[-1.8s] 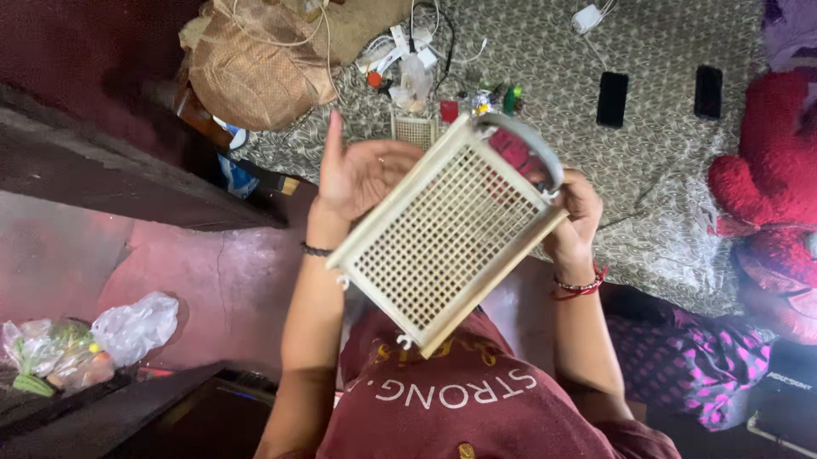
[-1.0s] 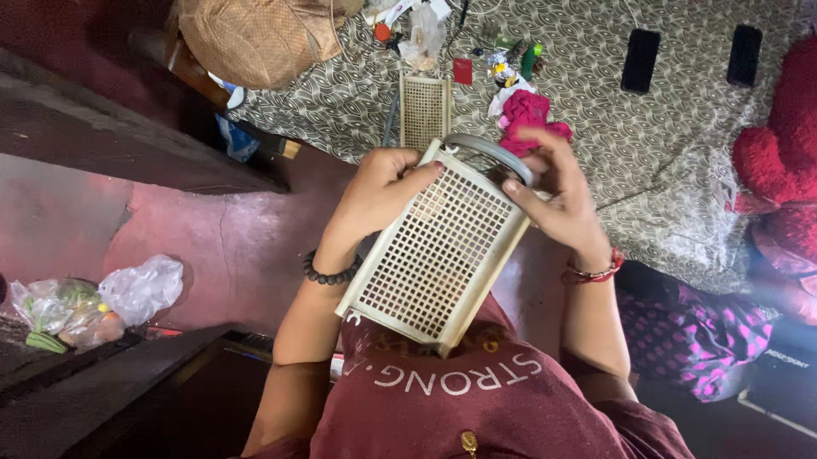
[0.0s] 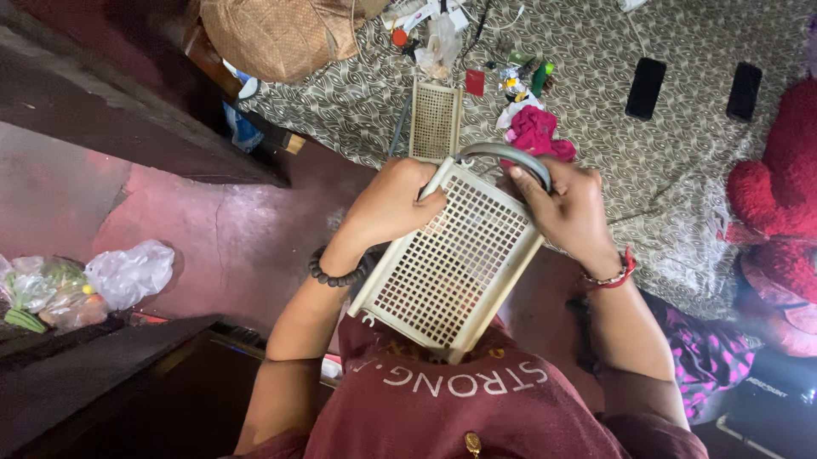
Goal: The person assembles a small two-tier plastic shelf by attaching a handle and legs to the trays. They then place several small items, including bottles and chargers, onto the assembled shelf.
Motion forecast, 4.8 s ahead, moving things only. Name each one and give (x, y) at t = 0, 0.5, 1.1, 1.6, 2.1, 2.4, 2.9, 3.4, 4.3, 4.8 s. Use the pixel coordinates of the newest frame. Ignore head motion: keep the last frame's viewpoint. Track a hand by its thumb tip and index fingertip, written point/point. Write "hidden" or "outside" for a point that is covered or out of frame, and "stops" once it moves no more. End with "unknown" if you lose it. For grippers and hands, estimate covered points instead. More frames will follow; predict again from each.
cream perforated plastic tray (upper tier): (447, 261) (448, 259) (451, 261) (445, 261) (437, 261) (433, 254) (433, 253) (421, 261) (483, 93) (529, 142)
grey arched shelf side frame: (504, 166) (549, 162) (523, 175) (509, 171) (494, 175) (492, 174) (485, 169) (470, 180) (578, 30) (580, 73)
left hand: (437, 195)/(426, 198) (441, 192)/(435, 194) (445, 189)/(433, 193) (440, 183)/(429, 190) (432, 181)/(426, 186) (420, 180)/(414, 182) (423, 177)/(416, 178) (412, 183)/(411, 184) outside/(453, 16) (493, 136)/(500, 115)
right hand: (519, 178)/(520, 173) (570, 156)/(567, 153) (531, 177)/(529, 162) (523, 182)/(504, 155) (505, 191)/(493, 188) (550, 226)/(538, 155) (514, 242)/(520, 179) (500, 242)/(507, 187) (534, 129)/(534, 114) (567, 141)/(580, 126)

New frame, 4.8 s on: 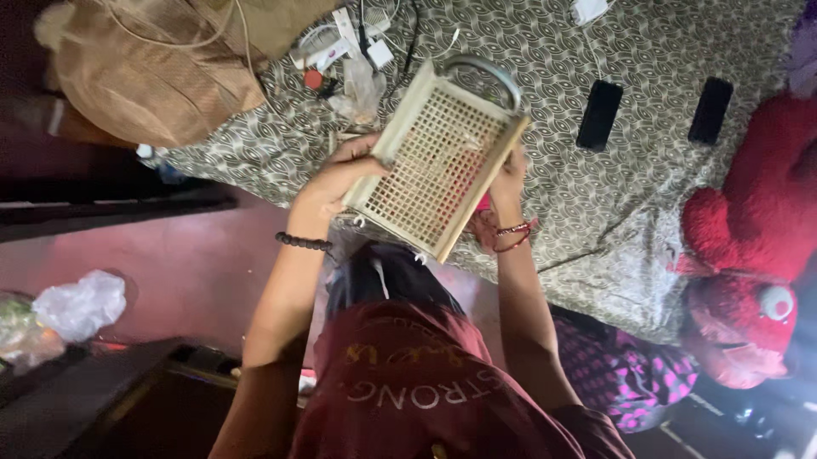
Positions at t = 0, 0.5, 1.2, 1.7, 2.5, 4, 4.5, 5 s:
cream perforated plastic tray (upper tier): (437, 163) (336, 123) (352, 160) (348, 186) (314, 173) (360, 54) (390, 145) (398, 149)
cream perforated plastic tray (lower tier): (347, 143) (347, 143) (441, 171) (357, 208) (264, 292) (341, 279) (334, 296) (345, 279)
grey arched shelf side frame: (483, 83) (425, 83) (350, 83) (332, 69) (199, 111) (282, 157) (270, 123) (280, 137)
left hand: (384, 170)/(394, 141) (335, 152)/(333, 126) (346, 191)/(343, 170) (344, 206)/(356, 182) (310, 219)/(310, 191) (229, 159)/(298, 136) (275, 166)/(287, 125) (280, 166)/(295, 121)
right hand: (486, 152)/(498, 135) (446, 165)/(442, 163) (467, 172)/(466, 170) (394, 158)/(443, 95) (323, 212)/(337, 148) (351, 194)/(337, 182) (369, 211)/(377, 186) (368, 206)/(377, 192)

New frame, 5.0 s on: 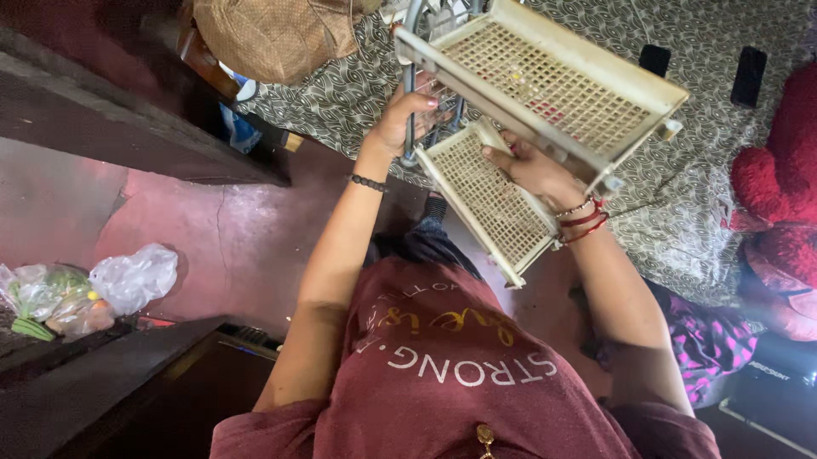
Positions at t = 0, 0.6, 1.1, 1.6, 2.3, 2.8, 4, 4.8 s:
cream perforated plastic tray (upper tier): (543, 89) (564, 113) (568, 142) (552, 103) (595, 39) (599, 45) (596, 66) (507, 143)
cream perforated plastic tray (lower tier): (489, 201) (504, 197) (509, 202) (495, 188) (534, 149) (543, 149) (533, 145) (503, 171)
grey arched shelf side frame: (431, 77) (460, 71) (473, 89) (448, 72) (460, 65) (463, 64) (471, 64) (438, 158)
left hand: (430, 101)/(443, 66) (451, 108)/(475, 70) (454, 125)/(476, 95) (443, 112)/(458, 72) (480, 92)/(460, 27) (483, 94)/(479, 45) (486, 103)/(462, 39) (452, 195)/(436, 115)
right hand: (488, 155)/(488, 148) (490, 157)/(496, 155) (497, 155)/(497, 133) (471, 148)/(475, 101) (472, 167)/(476, 145) (474, 169)/(476, 146) (468, 170)/(469, 150) (564, 165)/(556, 154)

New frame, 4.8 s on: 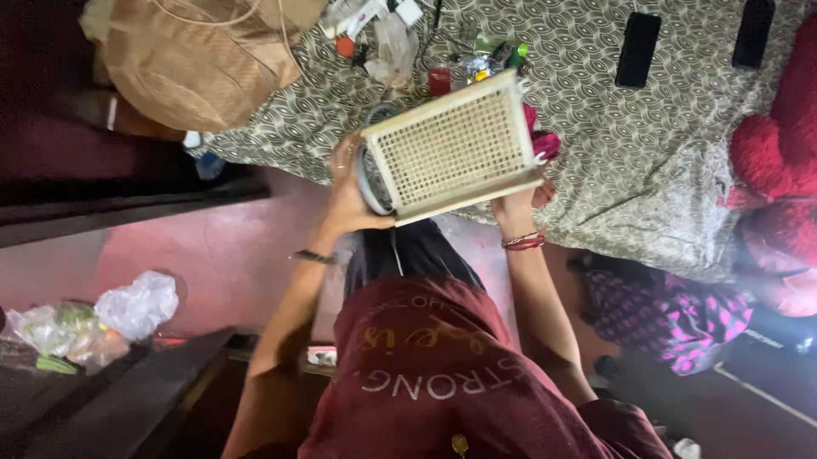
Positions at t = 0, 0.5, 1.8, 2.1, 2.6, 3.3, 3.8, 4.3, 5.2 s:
cream perforated plastic tray (upper tier): (449, 147) (445, 249) (336, 266) (305, 254) (329, 283) (341, 285) (339, 281) (348, 280) (365, 267)
cream perforated plastic tray (lower tier): (446, 180) (449, 175) (388, 218) (384, 262) (385, 333) (388, 335) (389, 334) (387, 335) (399, 328)
grey arched shelf side frame: (370, 181) (410, 229) (365, 353) (257, 357) (210, 357) (221, 358) (227, 352) (240, 342) (256, 334)
grey arched shelf side frame: (379, 120) (379, 120) (426, 158) (475, 130) (458, 210) (435, 213) (426, 220) (439, 209) (449, 216)
left hand: (393, 216)/(358, 136) (426, 187)/(410, 191) (335, 214)/(354, 210) (313, 208)/(337, 201) (291, 223)/(323, 211) (272, 247)/(306, 227) (272, 238)/(307, 217) (274, 259)/(310, 230) (310, 231)/(327, 216)
right hand: (518, 157)/(511, 143) (467, 176)/(468, 174) (433, 160)/(442, 145) (487, 132)/(490, 113) (523, 272)/(419, 156) (466, 282)/(417, 180) (457, 279)/(411, 175) (465, 271)/(433, 166) (481, 273)/(437, 168)

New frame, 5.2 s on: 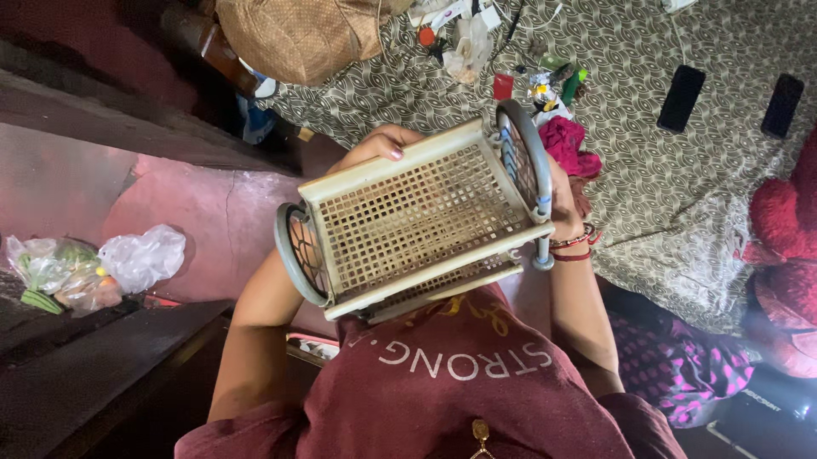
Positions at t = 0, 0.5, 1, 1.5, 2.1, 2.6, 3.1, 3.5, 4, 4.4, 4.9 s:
cream perforated plastic tray (upper tier): (421, 217) (426, 217) (427, 207) (421, 210) (420, 177) (456, 171) (516, 177) (520, 157) (533, 148) (538, 143) (542, 145)
cream perforated plastic tray (lower tier): (440, 283) (445, 278) (447, 271) (443, 269) (450, 238) (477, 191) (494, 162) (504, 146) (513, 137) stops
grey arched shelf side frame: (303, 255) (305, 249) (309, 243) (306, 252) (329, 222) (396, 204) (451, 196) (492, 189) (504, 180) (508, 178) (512, 182)
grey arched shelf side frame: (525, 172) (537, 178) (534, 171) (528, 168) (612, 118) (618, 216) (582, 147) (563, 123) (565, 122) (566, 118) (574, 113)
left hand: (380, 169)/(401, 157) (376, 177)/(408, 159) (404, 177)/(419, 154) (418, 141)/(423, 137) (411, 127)/(424, 105) (464, 130)/(466, 131) (521, 143)/(509, 141) (576, 161)/(532, 113) (581, 160)/(535, 104) (590, 156)/(539, 102) (592, 147)/(536, 106)
right hand: (549, 226)/(515, 134) (561, 239)/(522, 139) (544, 237)/(526, 145) (550, 229)/(523, 147) (601, 158)/(597, 79) (628, 217)/(617, 186) (581, 162)/(587, 150) (568, 135)/(567, 123) (571, 142)/(564, 120) (573, 133)/(565, 117) (575, 125)/(569, 117)

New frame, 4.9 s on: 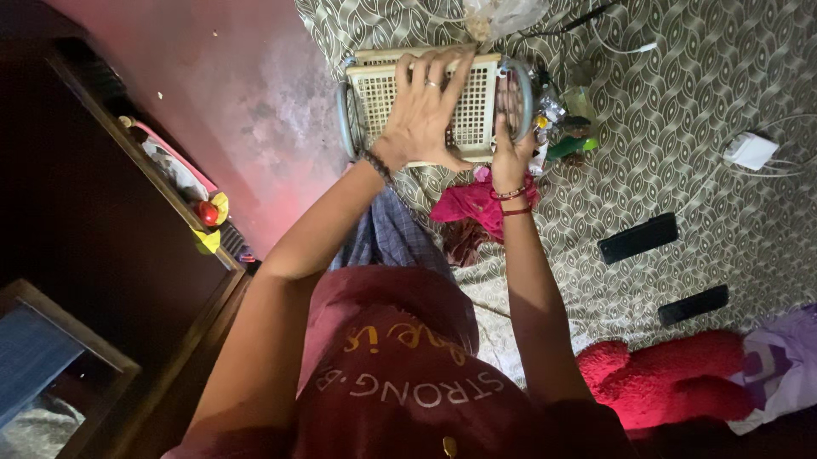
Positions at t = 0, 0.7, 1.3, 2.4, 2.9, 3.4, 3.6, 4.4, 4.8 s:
cream perforated plastic tray (upper tier): (424, 108) (419, 124) (421, 127) (424, 124) (426, 128) (419, 131) (418, 131) (429, 123) (426, 127)
cream perforated plastic tray (lower tier): (408, 64) (414, 79) (407, 79) (407, 79) (407, 88) (407, 89) (406, 90) (402, 94) (406, 88)
grey arched shelf side frame: (347, 120) (342, 130) (345, 129) (348, 136) (349, 141) (342, 142) (338, 142) (349, 149) (348, 153)
grey arched shelf side frame: (514, 102) (506, 119) (521, 114) (516, 111) (514, 110) (505, 115) (504, 114) (511, 99) (508, 106)
left hand: (470, 165)/(461, 50) (469, 78)/(447, 72) (474, 82)/(449, 83) (472, 75)/(453, 69) (474, 75)/(451, 75) (467, 83)/(445, 80) (463, 78)/(441, 77) (466, 63)/(444, 65) (467, 68)/(447, 62)
right hand: (500, 118)/(506, 101) (495, 135)/(496, 121) (512, 128)/(515, 112) (505, 126)/(509, 102) (503, 130)/(499, 122) (496, 140)/(514, 108) (501, 149)/(505, 125) (485, 159)/(518, 115) (494, 152)/(522, 120)

